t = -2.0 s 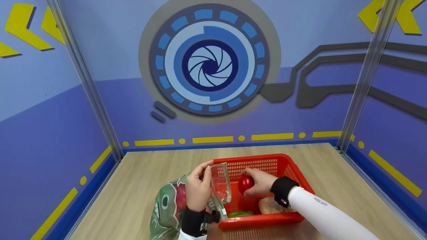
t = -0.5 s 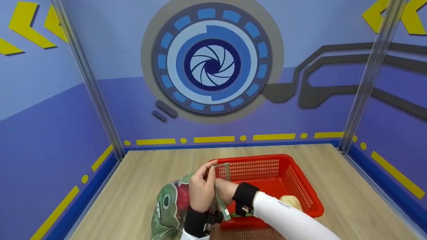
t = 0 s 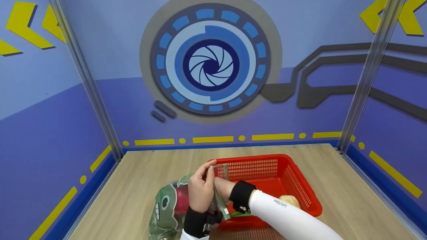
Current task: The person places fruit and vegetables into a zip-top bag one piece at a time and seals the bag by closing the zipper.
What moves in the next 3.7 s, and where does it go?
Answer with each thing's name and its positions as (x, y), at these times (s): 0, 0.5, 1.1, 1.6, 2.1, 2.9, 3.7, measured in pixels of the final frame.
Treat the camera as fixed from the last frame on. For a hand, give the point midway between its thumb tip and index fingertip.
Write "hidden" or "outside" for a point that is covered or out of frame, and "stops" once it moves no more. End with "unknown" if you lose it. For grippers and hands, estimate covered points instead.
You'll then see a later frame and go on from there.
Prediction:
cream-colored lumpy vegetable: (270, 206) (270, 206) (270, 206) (270, 206) (270, 206) (265, 204) (250, 184)

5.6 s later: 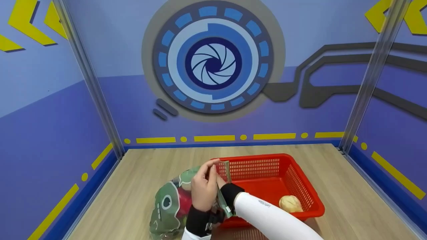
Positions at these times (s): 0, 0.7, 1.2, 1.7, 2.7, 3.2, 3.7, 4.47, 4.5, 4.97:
cream-colored lumpy vegetable: (290, 204) (290, 204) (290, 204) (290, 204) (290, 204) (285, 205) (264, 196) (261, 187) (260, 187) (251, 178)

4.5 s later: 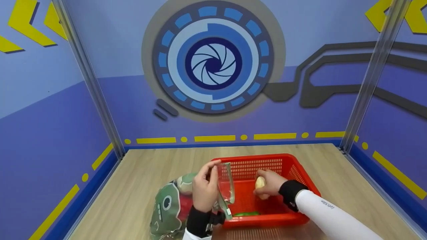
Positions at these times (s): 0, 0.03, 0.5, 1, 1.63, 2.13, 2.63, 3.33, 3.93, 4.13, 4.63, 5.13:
cream-colored lumpy vegetable: (262, 187) (261, 187) (251, 177) (228, 179) hidden hidden hidden hidden hidden hidden hidden hidden
green cucumber: (246, 214) (246, 214) (246, 214) (246, 214) (246, 214) (246, 214) (246, 214) (246, 214) (246, 214) (242, 215) (247, 205) (246, 177)
right hand: (258, 189) (257, 189) (245, 178) (222, 182) (210, 190) unknown

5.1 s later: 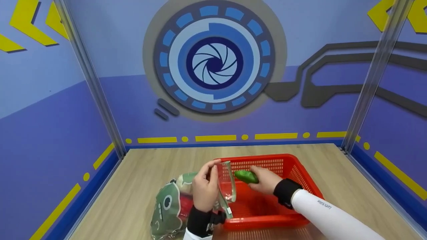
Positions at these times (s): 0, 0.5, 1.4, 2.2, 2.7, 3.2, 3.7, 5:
clear zip-top bag with green cartoon print: (183, 201) (184, 201) (184, 201) (183, 201) (183, 200) (184, 200) (184, 200) (187, 181)
green cucumber: (247, 177) (238, 169) (224, 191) (202, 192) (185, 193) (185, 192) (185, 191) hidden
left hand: (221, 166) (221, 166) (221, 166) (219, 165) (218, 165) (218, 164) (218, 166) (157, 170)
right hand: (251, 182) (240, 176) (219, 197) unknown

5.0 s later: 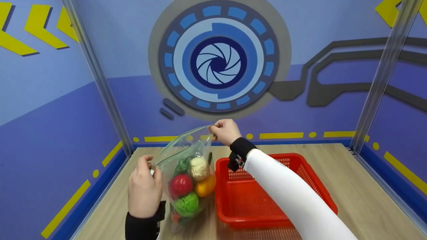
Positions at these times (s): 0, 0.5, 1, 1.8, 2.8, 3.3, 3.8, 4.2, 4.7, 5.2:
clear zip-top bag with green cartoon print: (189, 179) (186, 180) (187, 182) (186, 182) (185, 181) (185, 181) (184, 183) (178, 181) (188, 188) (196, 179)
red apple: (181, 185) (172, 189) (172, 189) (173, 188) (173, 188) (173, 188) (176, 190) (183, 187) (197, 174) (211, 162)
green cucumber: hidden hidden hidden hidden hidden hidden hidden hidden (185, 168) (201, 162)
left hand: (159, 167) (156, 166) (154, 164) (150, 167) (147, 169) (147, 170) (165, 175) (179, 170) (173, 179) (186, 173)
right hand: (212, 134) (206, 131) (158, 161) (160, 164) (204, 137) (211, 134) (187, 195) (189, 182) (209, 166) (198, 192)

